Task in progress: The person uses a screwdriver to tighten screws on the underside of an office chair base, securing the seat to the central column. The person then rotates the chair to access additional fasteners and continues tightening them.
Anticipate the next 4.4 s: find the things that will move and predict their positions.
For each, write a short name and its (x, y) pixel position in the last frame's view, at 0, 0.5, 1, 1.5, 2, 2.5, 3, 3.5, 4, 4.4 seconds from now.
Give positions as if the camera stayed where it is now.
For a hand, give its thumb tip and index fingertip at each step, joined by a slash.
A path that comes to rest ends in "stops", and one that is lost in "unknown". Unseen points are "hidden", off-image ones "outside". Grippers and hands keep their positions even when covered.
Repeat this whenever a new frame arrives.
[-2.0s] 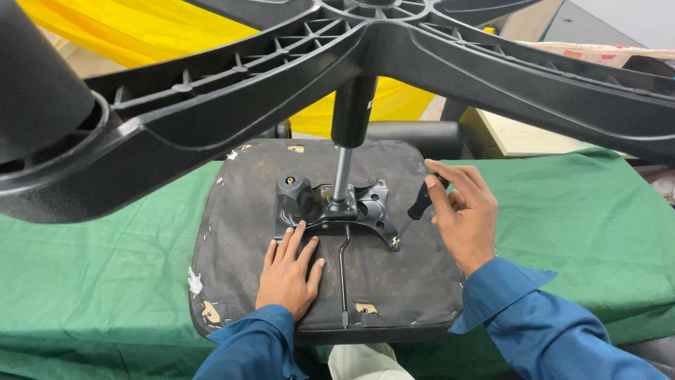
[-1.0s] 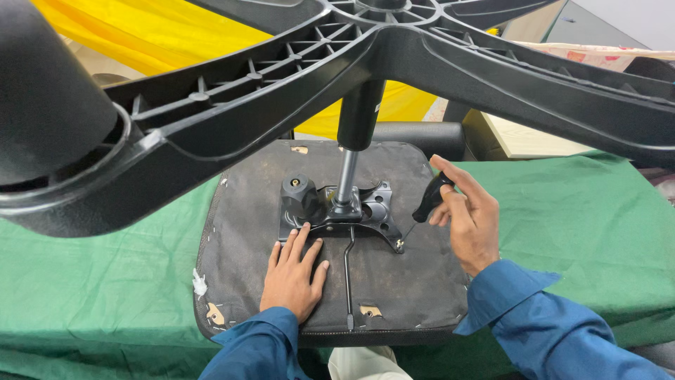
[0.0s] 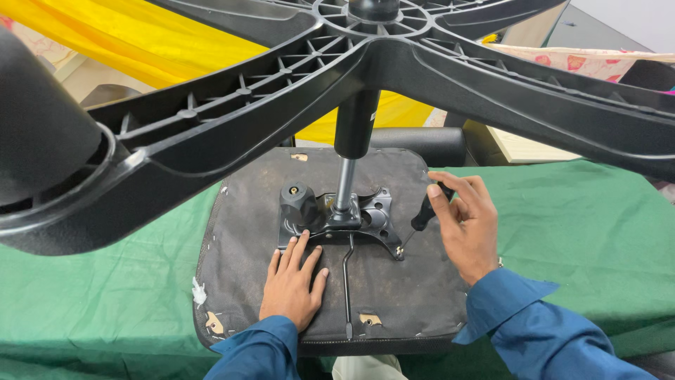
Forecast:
right hand: (429, 190)/(429, 173) (427, 192)/(431, 172) (423, 191)/(426, 170) (431, 191)/(429, 169) (439, 189)/(435, 164) (443, 192)/(438, 164) (439, 191)/(439, 164) (436, 189)/(437, 165) (432, 195)/(436, 173) (443, 193)/(442, 166)

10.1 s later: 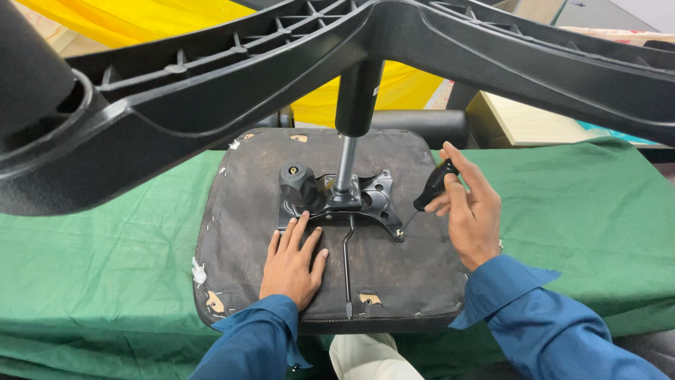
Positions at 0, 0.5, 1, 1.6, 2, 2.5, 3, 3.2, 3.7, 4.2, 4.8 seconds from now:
right hand: (448, 177)/(445, 145) (443, 176)/(442, 149) (441, 176)/(448, 149) (442, 175)/(445, 154) (438, 178)/(442, 160) (437, 179)/(438, 155) (444, 177)/(443, 149) (428, 175)/(434, 154) (434, 176)/(437, 152) (442, 186)/(445, 155) (449, 186)/(452, 151)

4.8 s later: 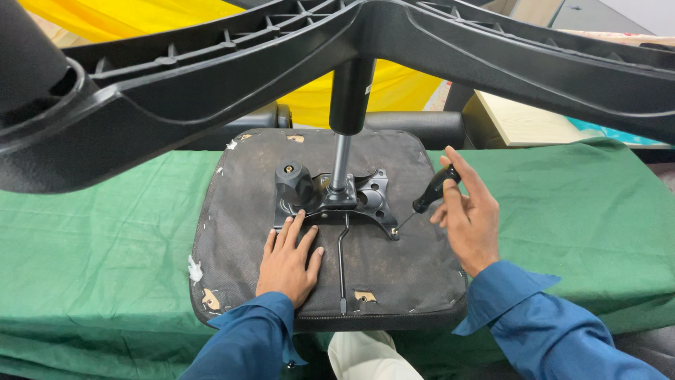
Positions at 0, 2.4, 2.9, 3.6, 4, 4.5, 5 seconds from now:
right hand: (445, 186)/(448, 152) (430, 173)/(429, 147) (435, 169)/(436, 139) (426, 174)/(428, 150) (448, 169)/(442, 144) (443, 173)/(440, 144) (434, 175)/(432, 154)

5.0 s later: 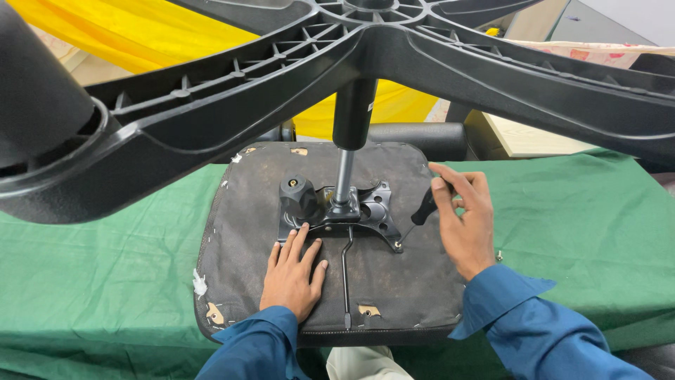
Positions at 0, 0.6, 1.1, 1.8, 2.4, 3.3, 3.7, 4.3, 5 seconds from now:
right hand: (435, 186)/(433, 165) (429, 190)/(429, 174) (430, 188)/(430, 172) (425, 188)/(425, 173) (427, 190)/(426, 170) (429, 182)/(428, 161) (424, 187)/(427, 162) (429, 187)/(436, 155) (421, 191)/(439, 169)

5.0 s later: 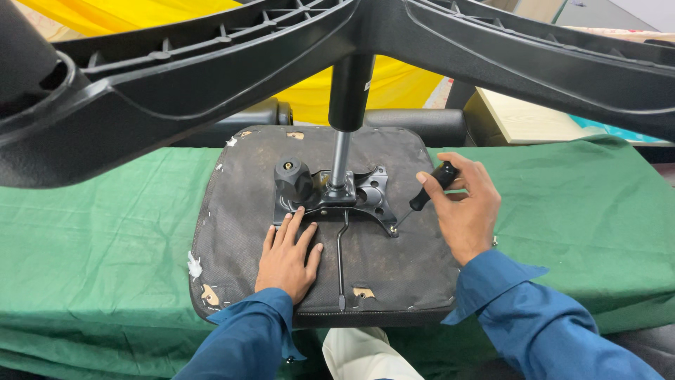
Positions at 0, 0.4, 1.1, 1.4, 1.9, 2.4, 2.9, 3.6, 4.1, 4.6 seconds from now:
black-handled screwdriver: (421, 198) (425, 205) (439, 204) (500, 185) (510, 216) (502, 227) (497, 232) stops
small silver screw: hidden hidden hidden (496, 239) (496, 239) (496, 239) (495, 239) (494, 240) (475, 205) (328, 215)
left hand: (318, 248)/(313, 225) (319, 248)/(314, 224) (320, 247)/(314, 224) (319, 247)/(314, 224) (321, 246)/(315, 222) (321, 245)/(316, 222) (321, 246)/(316, 223) (322, 247)/(316, 224) (288, 235)/(255, 211) (328, 224)/(325, 206)
right hand: (420, 177)/(439, 155) (436, 185)/(454, 151) (455, 181)/(475, 171) (531, 194)/(532, 201) (525, 226)/(539, 230) (504, 247)/(519, 240) (477, 254)/(482, 246) (480, 253)/(484, 250) (476, 209)/(479, 205) (334, 217)/(335, 207)

